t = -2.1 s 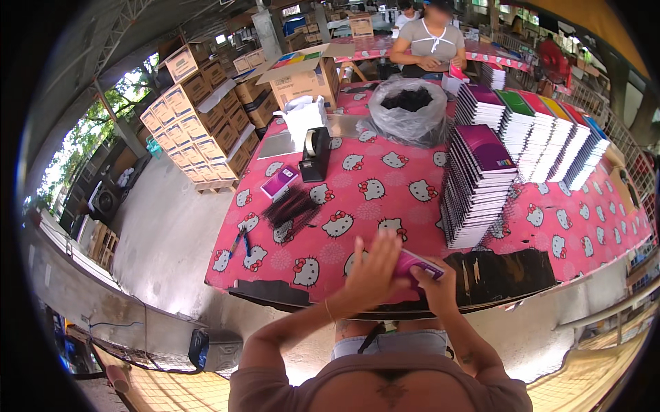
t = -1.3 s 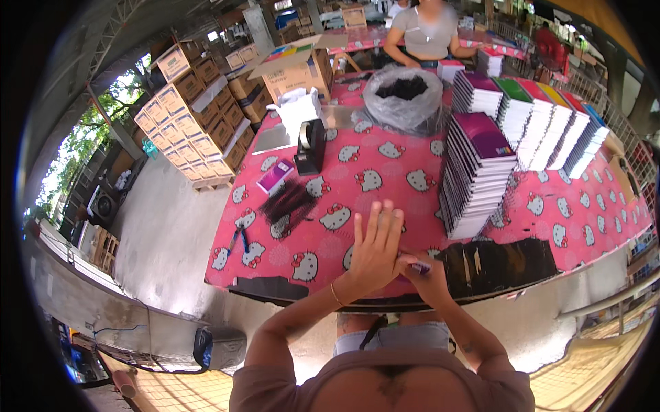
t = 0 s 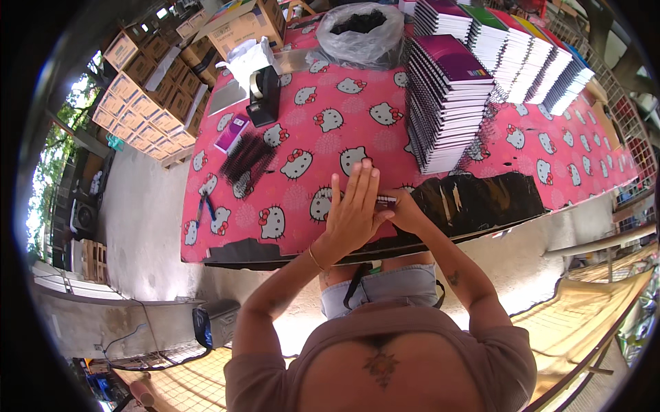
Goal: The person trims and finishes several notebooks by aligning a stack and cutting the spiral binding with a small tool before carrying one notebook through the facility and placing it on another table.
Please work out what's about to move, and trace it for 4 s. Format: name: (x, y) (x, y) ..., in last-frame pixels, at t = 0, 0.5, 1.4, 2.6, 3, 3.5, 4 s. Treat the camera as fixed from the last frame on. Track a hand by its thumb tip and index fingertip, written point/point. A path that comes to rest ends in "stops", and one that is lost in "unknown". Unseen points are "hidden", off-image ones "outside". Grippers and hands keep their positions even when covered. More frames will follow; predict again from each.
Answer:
purple spiral notebook: (382, 203) (383, 201) (394, 176) (446, 57) (450, 60) (404, 66) (392, 77)
stack of purple spiral notebooks: (445, 113) (445, 113) (445, 113) (439, 114) (448, 114) (407, 115) (397, 122)
left hand: (392, 223)/(376, 181) (381, 205)/(379, 193) (380, 191)/(380, 175) (399, 45)/(399, 45) (413, 116)/(415, 130) (380, 140)/(370, 151) (362, 163)/(351, 167)
right hand: (375, 211)/(368, 197) (392, 204)/(387, 191) (405, 185)/(416, 159) (467, 38)/(444, 44) (462, 123)/(442, 125) (433, 116)/(416, 122) (419, 112)/(404, 119)

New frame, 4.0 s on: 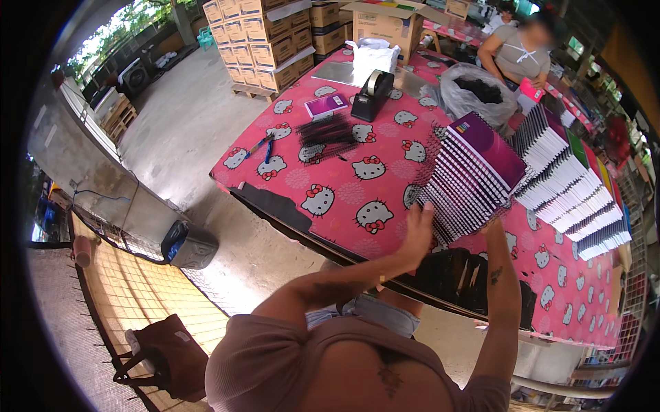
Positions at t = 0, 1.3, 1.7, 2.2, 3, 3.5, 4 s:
blue-handled cutting pliers: (263, 146) (418, 183) (433, 170) (440, 171) (437, 175) (432, 182) (433, 188)
left hand: (426, 201)/(410, 198) (418, 167)/(434, 179) (431, 154)/(446, 169) (438, 153)/(452, 167) (436, 160)/(446, 172) (430, 162)/(441, 177) (433, 170)/(441, 185)
right hand: (485, 191)/(470, 188) (451, 157)/(432, 118) (440, 125)/(436, 121) (437, 125)/(444, 124) (437, 129)/(441, 124) (430, 113)/(439, 110) (428, 127)/(442, 125)

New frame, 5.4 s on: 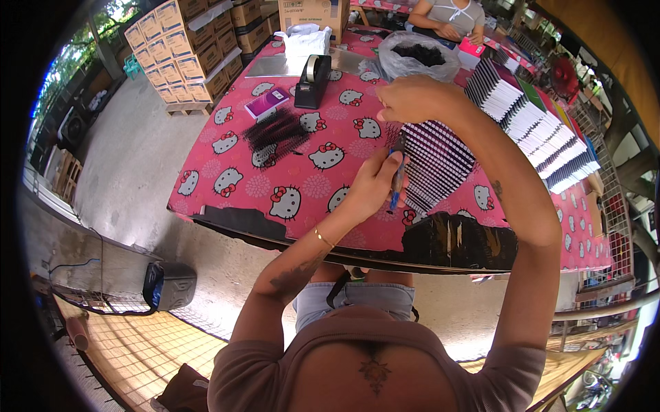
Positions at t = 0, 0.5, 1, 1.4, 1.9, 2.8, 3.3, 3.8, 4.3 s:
blue-handled cutting pliers: (397, 167) (395, 170) (395, 174) (399, 176) (396, 179) (396, 182) (394, 186) (392, 191) (390, 196)
left hand: (398, 154)/(405, 163) (398, 156)/(403, 166) (399, 160)/(405, 170) (396, 160)/(402, 171) (395, 167)/(399, 177) (392, 167)/(397, 179) (392, 173)/(395, 182) (391, 178)/(395, 184) (392, 181)/(394, 191)
right hand: (381, 120)/(394, 111) (388, 127)/(393, 114) (390, 135)/(394, 121) (393, 139)/(390, 128) (360, 118)/(354, 103) (389, 146)/(384, 134) (381, 141)/(378, 136) (380, 146)/(376, 141) (381, 150)/(376, 143)

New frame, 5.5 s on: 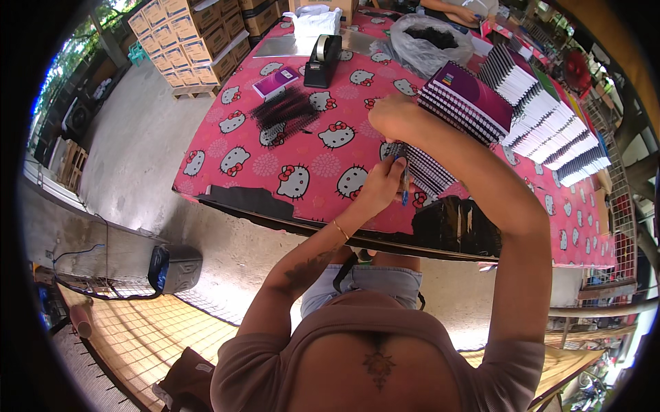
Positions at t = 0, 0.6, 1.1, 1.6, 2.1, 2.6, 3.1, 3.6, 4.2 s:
blue-handled cutting pliers: (403, 173) (399, 175) (399, 179) (399, 184) (396, 184) (397, 184) (395, 187) stops
left hand: (401, 159)/(404, 167) (397, 163)/(402, 171) (397, 165)/(401, 175) (397, 168)/(400, 177) (396, 170)/(398, 177) stops
right hand: (393, 134)/(388, 127) (385, 128)/(380, 125) (387, 134)/(383, 132) (387, 138)/(382, 136) (387, 142)/(381, 137) (382, 141)/(380, 139) (385, 146)/(382, 143) (388, 148)/(384, 146) (387, 153)/(382, 150)

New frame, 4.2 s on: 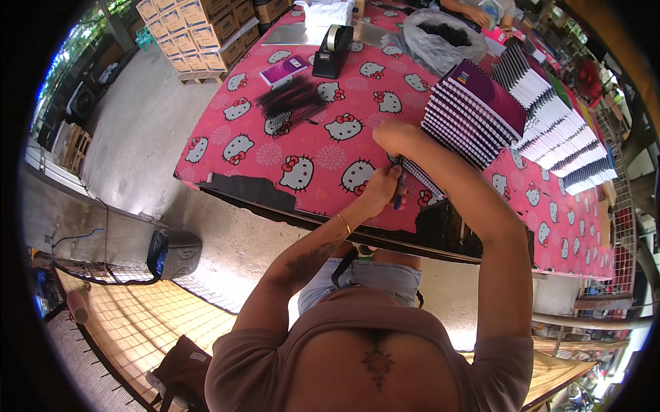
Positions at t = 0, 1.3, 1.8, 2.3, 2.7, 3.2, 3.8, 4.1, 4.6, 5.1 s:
blue-handled cutting pliers: (398, 183) (388, 201) (309, 162) (309, 162) (309, 162) (309, 162) (309, 162) (326, 155) (399, 127) (421, 132)
bunch of black coil offcuts: hidden hidden (395, 214) (421, 224) (405, 190) (346, 151) hidden hidden hidden hidden
left hand: (400, 168)/(403, 177) (391, 178)/(393, 188) (382, 138)/(384, 122) (419, 143)/(430, 138) (373, 145)/(382, 152) (337, 127)/(355, 131) (413, 31)/(406, 37) (340, 153)/(334, 132) (384, 117)/(395, 111) (417, 125)/(420, 114)
right hand: (395, 149)/(391, 146) (381, 148)/(378, 145) (401, 203)/(396, 200) (432, 212)/(424, 210) (411, 190)/(407, 180) (377, 205)/(381, 187) (373, 214)/(377, 201) (386, 222)/(385, 205) (460, 100)/(452, 63) (453, 104)/(443, 80)

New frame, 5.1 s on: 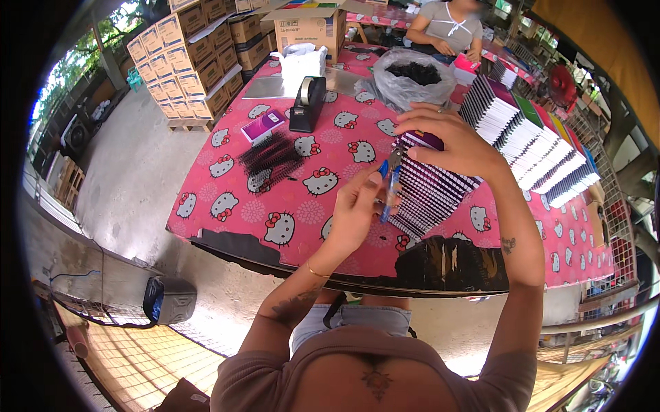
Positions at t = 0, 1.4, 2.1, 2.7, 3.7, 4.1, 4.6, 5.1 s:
blue-handled cutting pliers: (389, 182) (380, 191) (377, 197) (381, 202) (376, 207) (381, 213) (381, 217) (381, 219)
left hand: (380, 180)/(384, 166) (363, 184)/(376, 179) (375, 196)/(374, 179) (370, 199)/(377, 194) (371, 203)/(381, 203) (366, 202)/(379, 207) (365, 208)/(377, 205) (371, 211)/(381, 207)
right hand: (413, 155)/(402, 131) (417, 168)/(403, 136) stops

